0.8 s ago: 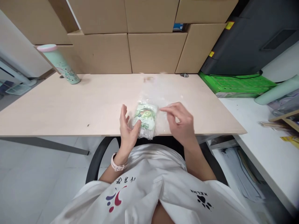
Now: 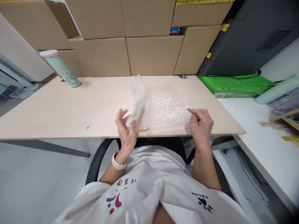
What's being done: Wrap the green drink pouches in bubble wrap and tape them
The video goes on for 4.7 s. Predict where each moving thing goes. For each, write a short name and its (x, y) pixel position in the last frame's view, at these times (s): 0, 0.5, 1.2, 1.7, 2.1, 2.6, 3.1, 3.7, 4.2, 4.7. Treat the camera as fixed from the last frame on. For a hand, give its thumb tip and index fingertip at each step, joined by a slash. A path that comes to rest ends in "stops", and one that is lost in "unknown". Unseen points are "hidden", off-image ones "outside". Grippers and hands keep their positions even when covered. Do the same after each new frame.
green and white drink pouch: (136, 112) (152, 113) (152, 111) (142, 109) (140, 111) (136, 117) (138, 115) (156, 110) (156, 111) (149, 113)
clear bubble wrap sheet with orange tape: (160, 107) (180, 107) (173, 108) (171, 106) (169, 105) (168, 106) (171, 106) (178, 104) (178, 104) (177, 111)
left hand: (133, 121)/(122, 111) (145, 125)/(144, 124) (138, 132)/(140, 126) (142, 136)/(143, 129) (137, 132)/(140, 132) (118, 120)/(116, 115) (123, 120)/(126, 114) (166, 129)/(170, 118) (165, 127)/(164, 117) (149, 129)/(144, 115)
right hand: (197, 115)/(189, 110) (233, 107)/(232, 99) (159, 121)/(157, 117) (146, 119)/(148, 119) (145, 119)/(144, 118) (140, 127)/(140, 126) (137, 132)/(141, 125) (168, 120)/(171, 127) (170, 121)/(164, 117) (148, 138)/(149, 124)

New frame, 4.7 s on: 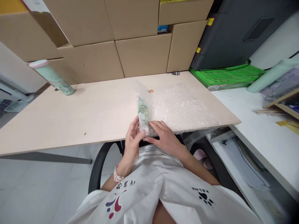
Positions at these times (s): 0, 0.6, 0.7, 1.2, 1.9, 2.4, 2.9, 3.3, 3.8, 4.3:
green and white drink pouch: (143, 114) (162, 113) (163, 113) (162, 114) (173, 111) (177, 115) (170, 115) (161, 123) (162, 133) (168, 139)
clear bubble wrap sheet with orange tape: (171, 108) (178, 107) (178, 107) (177, 106) (171, 107) (173, 109) (169, 110) (161, 118) (157, 121) (166, 136)
left hand: (145, 129)/(140, 116) (169, 127)/(172, 117) (171, 127)/(174, 118) (163, 127)/(157, 113) (190, 135)/(190, 113) (181, 138)/(191, 122) (162, 133)/(183, 125) (159, 153)/(175, 142) (138, 127)/(154, 113) (155, 125)/(154, 104)
right hand: (146, 138)/(146, 125) (160, 145)/(158, 136) (165, 149)/(161, 141) (165, 130)/(163, 120) (184, 122)/(184, 133) (197, 122)/(191, 134) (193, 131)/(177, 136) (168, 134)/(163, 139) (170, 142)/(164, 129) (173, 148)/(167, 133)

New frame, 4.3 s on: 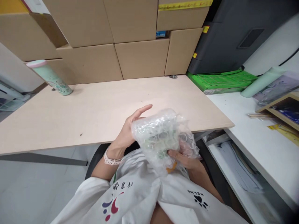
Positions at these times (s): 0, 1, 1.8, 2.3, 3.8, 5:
green and white drink pouch: (164, 141) (152, 114) (150, 116) (140, 124) (137, 117) (119, 121)
clear bubble wrap sheet with orange tape: (162, 138) (154, 115) (151, 118) (145, 113) (164, 111) (155, 114)
left hand: (151, 128)/(150, 106) (150, 123)/(146, 108) (145, 125)/(142, 112) (129, 121)/(127, 114) (108, 126)/(95, 115) (107, 126)/(105, 119)
right hand: (168, 150)/(163, 135) (146, 131)/(149, 113) (161, 129)/(159, 117) (151, 127)/(144, 120) (142, 129)/(136, 127) (133, 133)/(129, 128)

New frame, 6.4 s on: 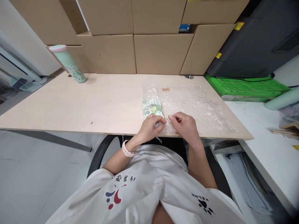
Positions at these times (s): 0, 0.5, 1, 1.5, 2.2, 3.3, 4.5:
green and white drink pouch: (153, 110) (154, 110) (157, 110) (176, 110) (158, 111) (166, 108) (172, 108)
clear bubble wrap sheet with orange tape: (185, 110) (185, 109) (187, 110) (191, 107) (173, 112) (165, 103) (171, 101)
left hand: (162, 126)/(166, 124) (160, 124)/(162, 121) (155, 121)/(153, 110) (183, 138)/(189, 123) (158, 128)/(150, 112) (174, 122)/(178, 118) (174, 113)/(168, 110)
right hand: (169, 116)/(169, 122) (161, 111)/(162, 113) (167, 117)/(160, 113) (192, 129)/(185, 126) (165, 128)/(159, 122) (185, 126)/(181, 126) (178, 122)/(175, 116)

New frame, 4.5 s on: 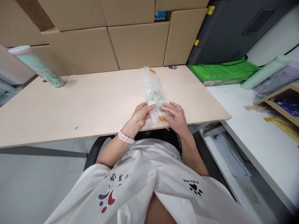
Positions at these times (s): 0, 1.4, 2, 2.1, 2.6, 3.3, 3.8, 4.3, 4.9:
green and white drink pouch: (156, 101) (161, 114) (155, 129) (151, 130) (156, 117) (148, 106) (144, 103) (142, 101) (142, 108)
clear bubble wrap sheet with orange tape: (154, 95) (160, 77) (143, 105) (141, 104) (156, 120) (149, 108) (146, 106) (147, 104) (158, 99)
left hand: (158, 106)/(152, 104) (157, 123)/(151, 113) (139, 112)/(145, 103) (142, 116)/(145, 102) (144, 137)/(144, 102) (149, 107)/(143, 91) (156, 118)/(150, 99) (132, 103)/(128, 94) (155, 132)/(159, 114)
right hand: (163, 114)/(160, 109) (178, 106)/(156, 109) (159, 133)/(156, 126) (157, 137)/(154, 130) (156, 127)/(155, 121) (151, 102)/(157, 88) (151, 100)/(155, 97) (151, 95)/(143, 90) (180, 94)/(180, 87)

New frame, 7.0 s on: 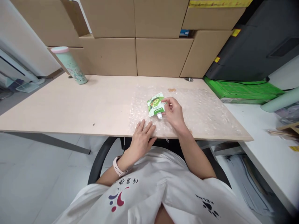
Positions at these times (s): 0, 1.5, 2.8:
green and white drink pouch: (156, 105) (150, 110) (164, 112)
clear bubble wrap sheet with orange tape: (185, 112) (190, 111) (192, 111)
left hand: (155, 137)/(156, 128) (155, 125)/(149, 109) (168, 130)/(176, 127)
right hand: (165, 105)/(162, 102) (156, 125)/(149, 119) (175, 117)/(171, 111)

